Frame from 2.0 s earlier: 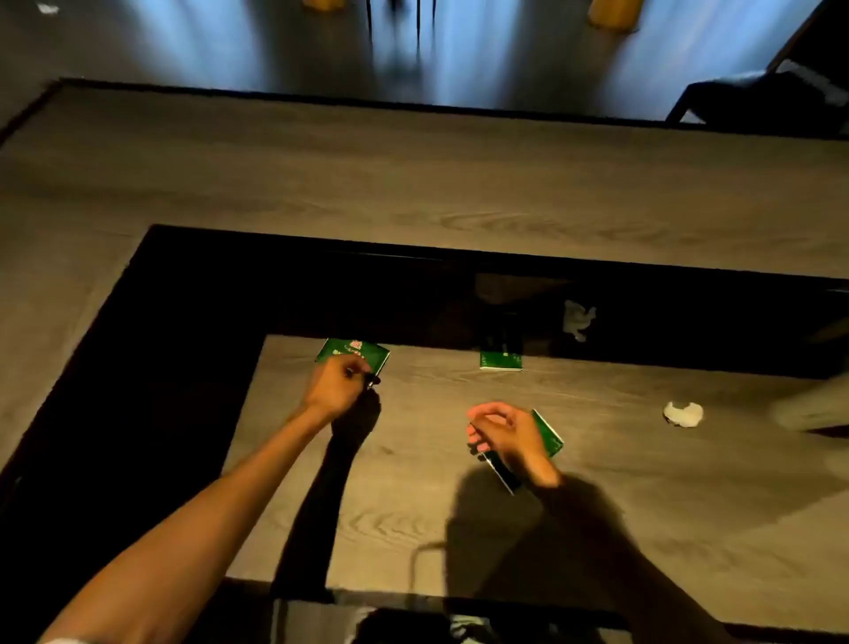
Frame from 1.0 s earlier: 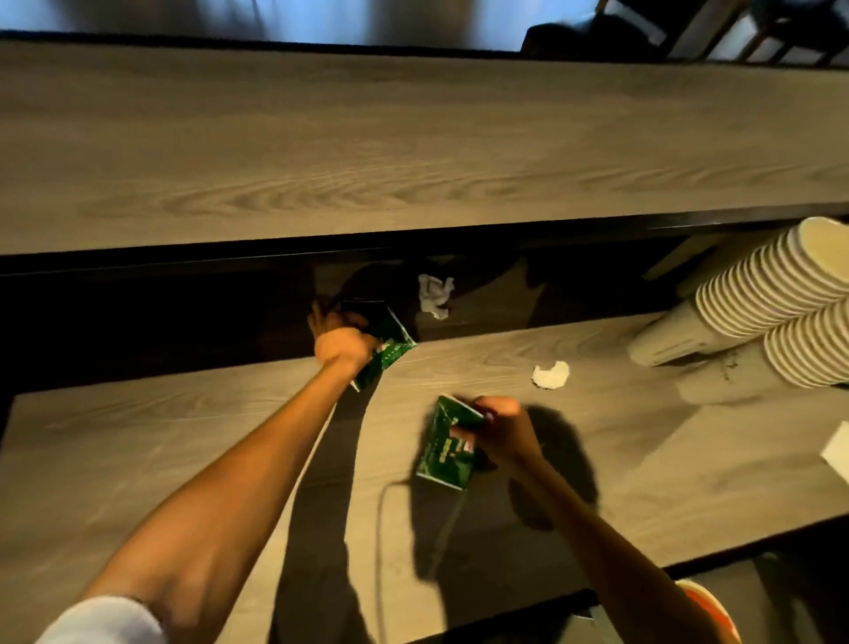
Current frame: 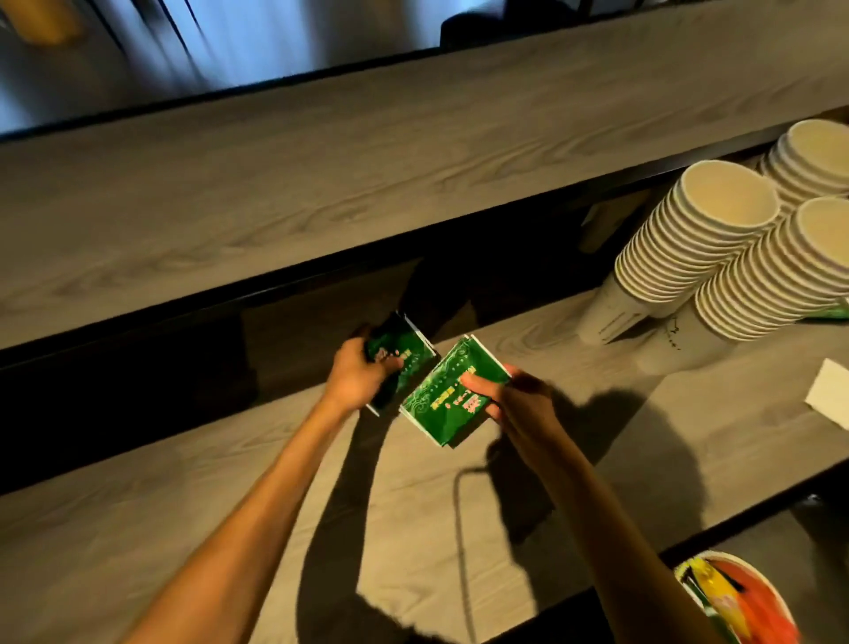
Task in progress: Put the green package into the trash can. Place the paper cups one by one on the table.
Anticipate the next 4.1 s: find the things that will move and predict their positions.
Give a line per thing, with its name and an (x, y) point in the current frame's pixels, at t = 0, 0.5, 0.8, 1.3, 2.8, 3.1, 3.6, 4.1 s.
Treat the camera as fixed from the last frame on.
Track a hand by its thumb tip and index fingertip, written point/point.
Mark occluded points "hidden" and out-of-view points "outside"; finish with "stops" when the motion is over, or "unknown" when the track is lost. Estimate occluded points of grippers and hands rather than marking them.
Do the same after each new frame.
green packet: (402, 356) (534, 603) outside outside hidden hidden hidden hidden
green packet: (455, 390) (544, 615) outside outside hidden hidden hidden hidden
green packet: (405, 348) (502, 522) outside outside hidden hidden hidden hidden
stack of paper cups: (756, 289) (756, 289) (756, 289) (756, 289) (756, 289) (756, 289) (746, 287) (788, 326)
left hand: (400, 363)/(389, 349) (556, 611)/(565, 576) outside outside outside (745, 439)/(760, 442) (771, 353)/(715, 295) outside/(785, 310)
right hand: (460, 385)/(467, 376) (546, 562)/(562, 555) outside outside outside outside (737, 350)/(756, 310) (784, 372)/(800, 330)

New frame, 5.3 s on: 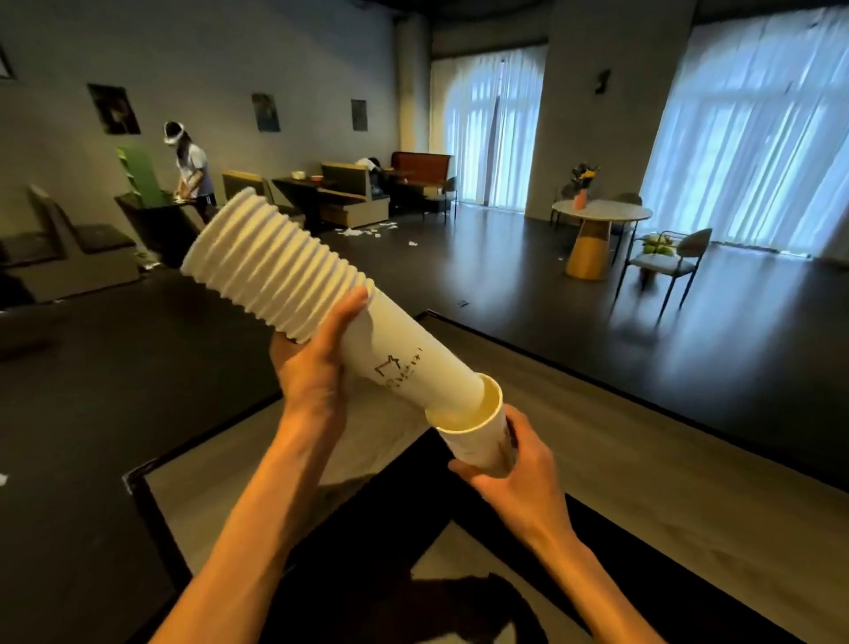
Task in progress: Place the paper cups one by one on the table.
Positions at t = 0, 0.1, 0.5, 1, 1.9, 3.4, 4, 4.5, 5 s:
stack of paper cups: (332, 308) (275, 263) (318, 307) (331, 320) (329, 290) (363, 302) (236, 234) (249, 247) (372, 272)
white paper cup: (475, 428) (468, 389) (438, 296) (424, 287) (415, 273) stops
white paper cup: hidden hidden hidden hidden (384, 305) (377, 267) stops
left hand: (364, 299)/(329, 282) (301, 249)/(267, 240) (326, 277)/(305, 271) (342, 296)/(325, 281) (354, 276)/(330, 264) (360, 267)/(355, 256) (259, 221)/(234, 223) (268, 228)/(249, 226) (360, 235)/(364, 227)
right hand: (447, 471)/(482, 407) (439, 420)/(481, 366) (421, 300)/(458, 287) (411, 302)/(438, 280) (393, 343)/(402, 313) (386, 324)/(387, 320) (352, 344)/(375, 316) (352, 346)/(373, 321) (396, 284)/(394, 295)

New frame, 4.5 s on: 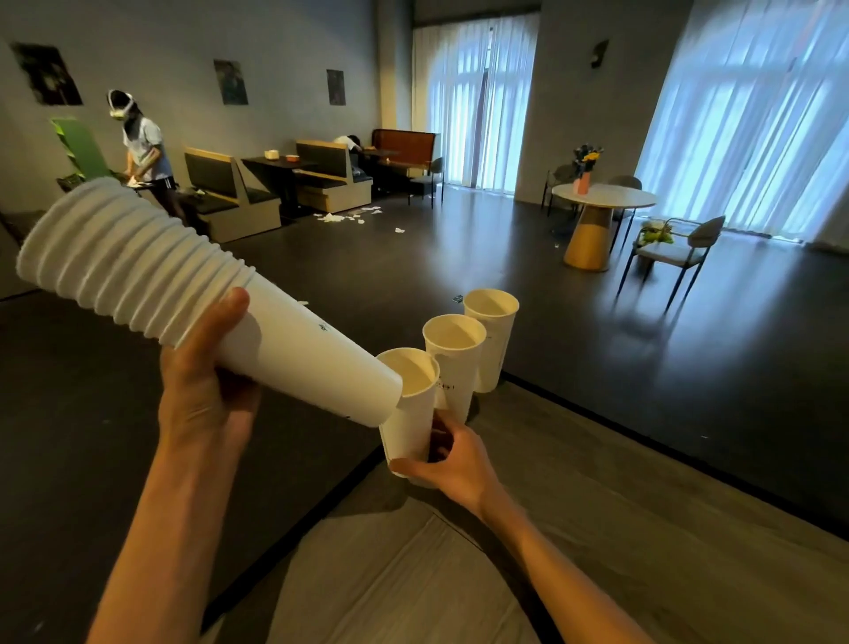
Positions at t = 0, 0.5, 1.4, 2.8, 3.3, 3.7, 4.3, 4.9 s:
stack of paper cups: (212, 308) (444, 347) (335, 257) (456, 260) (360, 272) (498, 352) (420, 297) (350, 274)
white paper cup: (409, 412) (412, 431) stops
white paper cup: hidden hidden (546, 365) (591, 349) stops
white paper cup: hidden hidden hidden (558, 417) (525, 393) (570, 391) stops
white paper cup: hidden hidden hidden hidden hidden hidden (493, 449) (474, 451)
left hand: (249, 303)/(209, 278) (472, 335)/(446, 287) (385, 273)/(335, 235) (509, 281)/(458, 243) (381, 272)/(348, 243) (528, 334)/(487, 293) (483, 313)/(412, 249) (394, 251)/(323, 210)
right hand: (397, 463)/(422, 407) (518, 408)/(482, 394) (520, 394)/(552, 352) (519, 459)/(532, 396) (491, 436)/(516, 389) (559, 428)/(544, 439) (468, 510)/(495, 427) (450, 521)/(482, 443)

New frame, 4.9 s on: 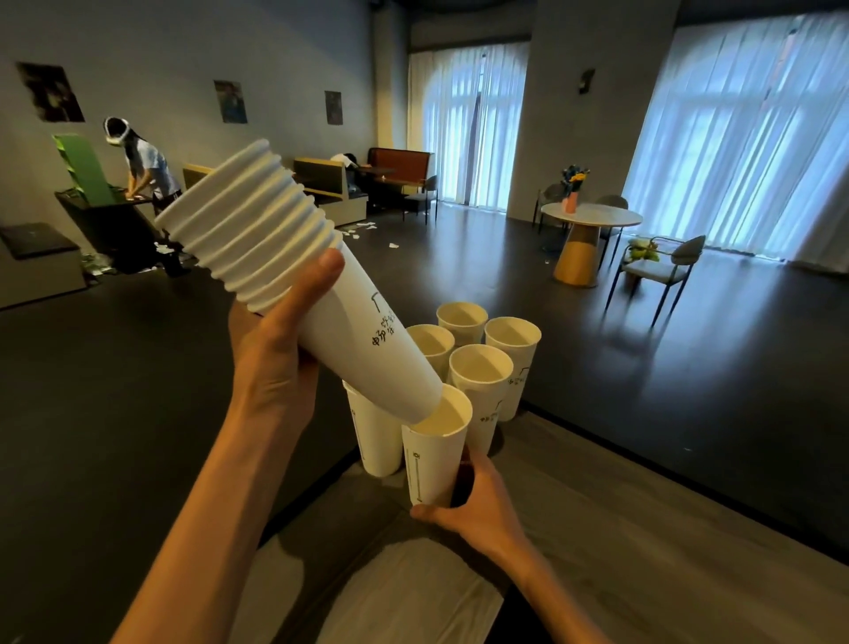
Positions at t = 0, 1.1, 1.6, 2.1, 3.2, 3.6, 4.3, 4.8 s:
stack of paper cups: (312, 285) (494, 251) (486, 258) (623, 374) (500, 297) (611, 397) (492, 317) (596, 342)
white paper cup: (435, 446) (467, 436) stops
white paper cup: hidden (591, 399) (581, 380) (661, 383) stops
white paper cup: hidden hidden hidden hidden (548, 437) (628, 455) stops
left hand: (340, 268)/(295, 232) (543, 266)/(492, 224) (529, 273)/(483, 230) (669, 347)/(619, 316) (546, 269)/(483, 234) (669, 374)/(613, 315) (548, 299)/(480, 243) (655, 308)/(592, 251)
right hand: (413, 512)/(447, 442) (549, 427)/(588, 389) (539, 421)/(578, 383) (659, 449)/(622, 412) (532, 496)/(549, 450) (640, 491)/(600, 449) (488, 549)/(512, 481) (601, 518)/(590, 491)

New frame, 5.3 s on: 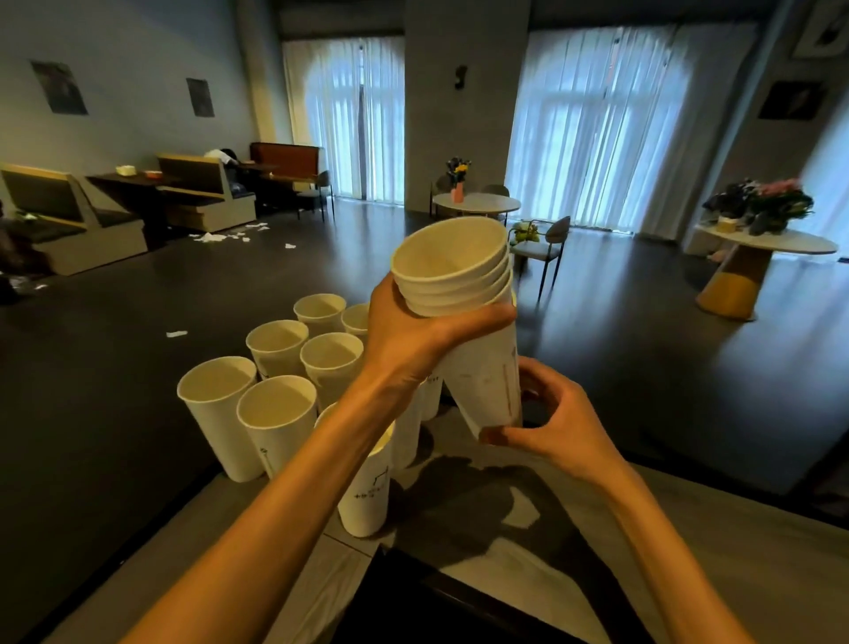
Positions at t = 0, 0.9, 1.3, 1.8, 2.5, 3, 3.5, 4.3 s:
stack of paper cups: (467, 325) (400, 257) (514, 355) (441, 262) (482, 367) (463, 333) (439, 315) (608, 406)
white paper cup: hidden (485, 385) (507, 357) stops
white paper cup: hidden hidden hidden (482, 425) (480, 443) stops
white paper cup: hidden hidden hidden hidden hidden (476, 464) (446, 477) (429, 482)
left hand: (502, 312)/(453, 255) (415, 217)/(381, 185) (545, 306)/(513, 276) (458, 220)/(417, 189) (514, 309)/(486, 270) (496, 306)/(442, 240) (475, 258)/(406, 200) (673, 353)/(615, 308)
right hand: (482, 435)/(495, 360) (466, 438)/(502, 390) (548, 410)/(521, 383) (467, 471)/(491, 420) (542, 430)/(523, 420) (460, 519)/(484, 439) (446, 560)/(465, 478) (605, 478)/(603, 404)

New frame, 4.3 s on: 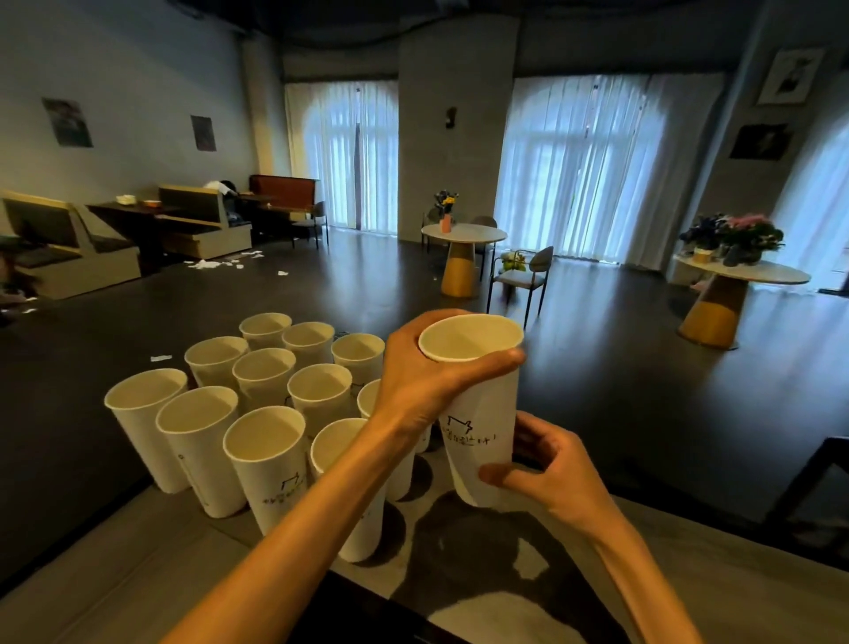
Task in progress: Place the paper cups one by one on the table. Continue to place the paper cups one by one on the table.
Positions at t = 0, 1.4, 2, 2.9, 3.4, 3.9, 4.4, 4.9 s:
white paper cup: hidden (485, 405) (468, 385) stops
white paper cup: hidden (445, 379) (465, 460) (449, 459) stops
left hand: (508, 356)/(473, 318) (476, 335)/(430, 291) (479, 409)/(437, 346) (441, 447)/(434, 430) outside unknown
right hand: (478, 479)/(489, 411) (468, 470)/(500, 415) (448, 508)/(473, 448) (480, 546)/(501, 499) outside unknown

